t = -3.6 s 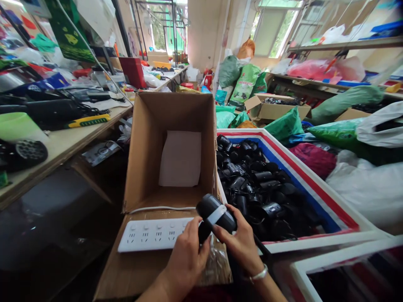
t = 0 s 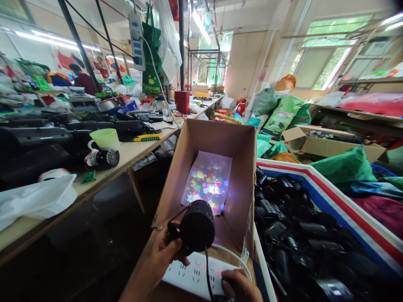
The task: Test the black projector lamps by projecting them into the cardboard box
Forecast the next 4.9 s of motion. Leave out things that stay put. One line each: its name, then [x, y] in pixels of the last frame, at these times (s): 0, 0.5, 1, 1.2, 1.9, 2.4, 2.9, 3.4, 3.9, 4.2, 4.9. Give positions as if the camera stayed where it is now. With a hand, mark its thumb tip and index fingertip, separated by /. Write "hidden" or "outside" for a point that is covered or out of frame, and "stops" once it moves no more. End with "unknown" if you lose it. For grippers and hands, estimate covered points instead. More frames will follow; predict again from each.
black projector lamp: [198, 225] [199, 227] [213, 236] [213, 234] [215, 242] [250, 276] outside outside hidden hidden hidden
black projector lamp: hidden hidden hidden hidden hidden hidden hidden hidden hidden [337, 292] outside
left hand: [182, 237]/[179, 226] [182, 240]/[181, 227] [194, 247]/[190, 237] [198, 249]/[192, 241] [207, 264]/[201, 255] outside/[234, 281] outside/[246, 254] outside outside/[244, 277] [244, 297]/[241, 274] [268, 285]/[259, 264]

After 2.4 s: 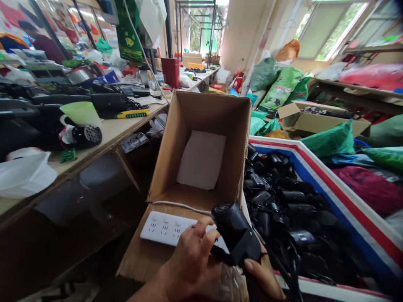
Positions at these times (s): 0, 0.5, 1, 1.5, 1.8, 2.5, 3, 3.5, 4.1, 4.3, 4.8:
black projector lamp: [236, 232] [245, 263] outside hidden hidden hidden hidden hidden hidden hidden hidden
black projector lamp: hidden hidden hidden hidden [305, 238] [342, 248] [293, 269] [250, 257] [248, 243] [242, 222] [241, 203]
left hand: [218, 261]/[222, 237] [235, 290]/[232, 216] outside/[270, 261] [234, 254]/[231, 234] [230, 248]/[229, 232] [251, 238]/[245, 223] [276, 262]/[256, 238] [240, 263]/[236, 250] [230, 248]/[227, 235] [230, 231]/[221, 220] [220, 218]/[208, 206]
right hand: [248, 257]/[241, 222] outside/[251, 240] outside unknown

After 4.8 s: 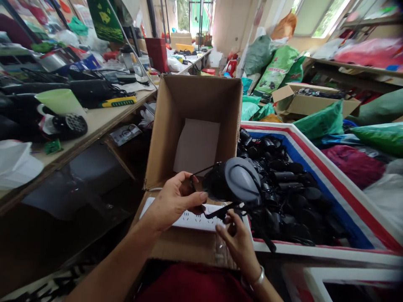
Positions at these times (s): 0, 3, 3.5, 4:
black projector lamp: [232, 181] [197, 189] [206, 187] [226, 202]
left hand: [209, 194]/[199, 185] [182, 190]/[178, 181] [189, 196]/[183, 186] [205, 218]/[210, 207]

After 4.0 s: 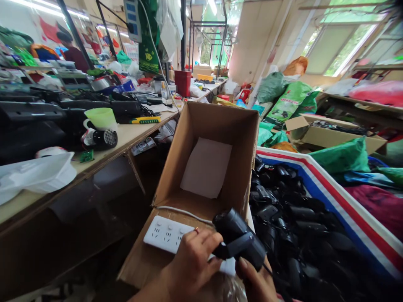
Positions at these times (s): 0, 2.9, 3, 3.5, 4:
black projector lamp: hidden [370, 269] [349, 270] [280, 248] [258, 229]
left hand: [217, 255]/[224, 243] [253, 242]/[246, 222] [276, 258]/[265, 215] [257, 247]/[256, 242] [245, 238]/[233, 229]
right hand: [240, 257]/[243, 244] [402, 293]/[378, 258] outside/[359, 255] [295, 257]/[287, 238] outside/[298, 266]

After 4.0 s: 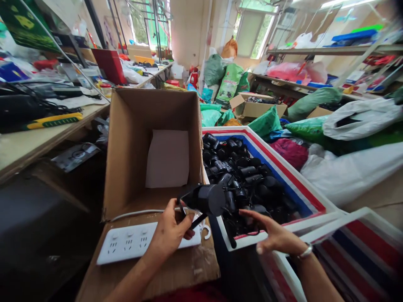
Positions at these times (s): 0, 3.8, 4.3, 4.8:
black projector lamp: [205, 199] [144, 201] [154, 204] [171, 202]
left hand: [195, 211]/[186, 208] [125, 215]/[130, 198] [131, 215]/[135, 204] [150, 217]/[148, 210]

